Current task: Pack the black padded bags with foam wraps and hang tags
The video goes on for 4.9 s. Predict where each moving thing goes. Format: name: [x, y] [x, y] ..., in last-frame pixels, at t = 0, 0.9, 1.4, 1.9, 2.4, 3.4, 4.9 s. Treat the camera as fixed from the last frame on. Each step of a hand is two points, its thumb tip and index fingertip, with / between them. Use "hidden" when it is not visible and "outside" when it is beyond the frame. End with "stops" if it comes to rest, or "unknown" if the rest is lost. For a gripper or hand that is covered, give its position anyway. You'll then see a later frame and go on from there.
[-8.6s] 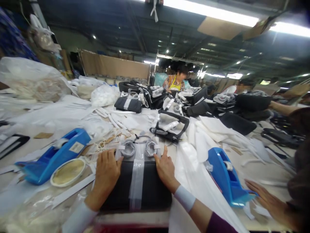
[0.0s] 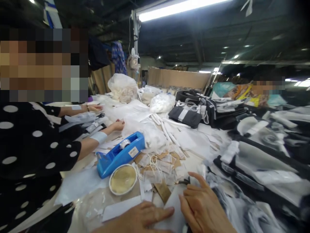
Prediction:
black padded bag with foam-wrapped straps: [247, 223] outside outside outside outside outside outside
white foam strip: [172, 217] outside outside [163, 226] [171, 218] [174, 222] [173, 225]
left hand: outside [163, 231]/[178, 230] outside/[173, 227] outside outside/[176, 224] outside outside/[175, 205]
right hand: [184, 192]/[185, 212] [186, 192]/[194, 213] [176, 198]/[183, 216] [172, 195]/[183, 216] [170, 206]/[177, 215] [171, 207]/[188, 222] outside

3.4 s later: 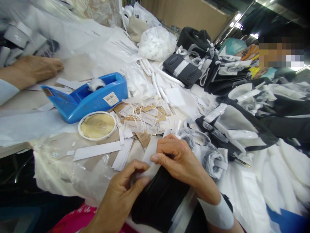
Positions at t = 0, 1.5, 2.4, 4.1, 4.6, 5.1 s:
black padded bag with foam-wrapped straps: [177, 206] [178, 204] [176, 206] hidden [192, 212] [196, 224]
left hand: [147, 178]/[147, 172] [146, 174]/[152, 152] [154, 178]/[166, 155] unknown
right hand: [149, 156]/[163, 166] [146, 177]/[166, 180] [145, 175]/[162, 176] [283, 153]/[277, 142] [227, 199]/[218, 193] [239, 222]/[219, 183]

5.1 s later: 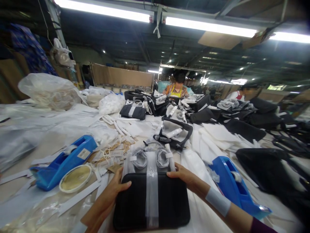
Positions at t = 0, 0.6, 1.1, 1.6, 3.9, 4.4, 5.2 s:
black padded bag with foam-wrapped straps: [152, 193] [152, 194] [153, 199] [144, 210] [149, 208] stops
brown hang tag with string: hidden hidden hidden hidden [102, 156] [133, 132] [178, 166]
left hand: [132, 180]/[128, 166] [128, 185]/[122, 168] [125, 194]/[117, 172] [122, 194]/[119, 179] unknown
right hand: [169, 176]/[165, 166] [171, 179]/[170, 166] [177, 191]/[176, 172] [165, 191]/[169, 176] [105, 143]/[107, 145] [130, 117]/[133, 117] [164, 141]/[167, 142]

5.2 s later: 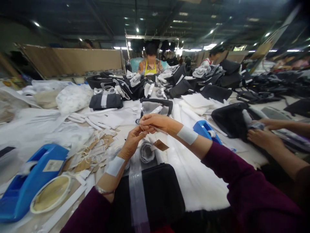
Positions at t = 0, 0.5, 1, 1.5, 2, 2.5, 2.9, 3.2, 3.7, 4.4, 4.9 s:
brown hang tag with string: [160, 144] [160, 140] [151, 130] [149, 134] [145, 135] [144, 136] [142, 136] [143, 135] [147, 132] [140, 133] [137, 130]
left hand: [148, 132]/[149, 129] [139, 126]/[139, 131] [129, 124]/[131, 128] [139, 145]/[139, 148] [137, 142]/[140, 144] [138, 144]/[139, 147] [138, 144]/[139, 147] [139, 142]/[140, 144] [137, 133]/[137, 135] [131, 130]/[127, 126] [135, 129]/[130, 123]
right hand: [139, 125]/[143, 124] [151, 137]/[147, 135] [147, 129]/[146, 129] [145, 136]/[146, 135] [143, 139]/[144, 139] [144, 140]/[142, 139] [144, 143]/[138, 139] [143, 141]/[140, 138] [146, 133]/[142, 130] [139, 134]/[141, 136] [138, 135]/[139, 135]

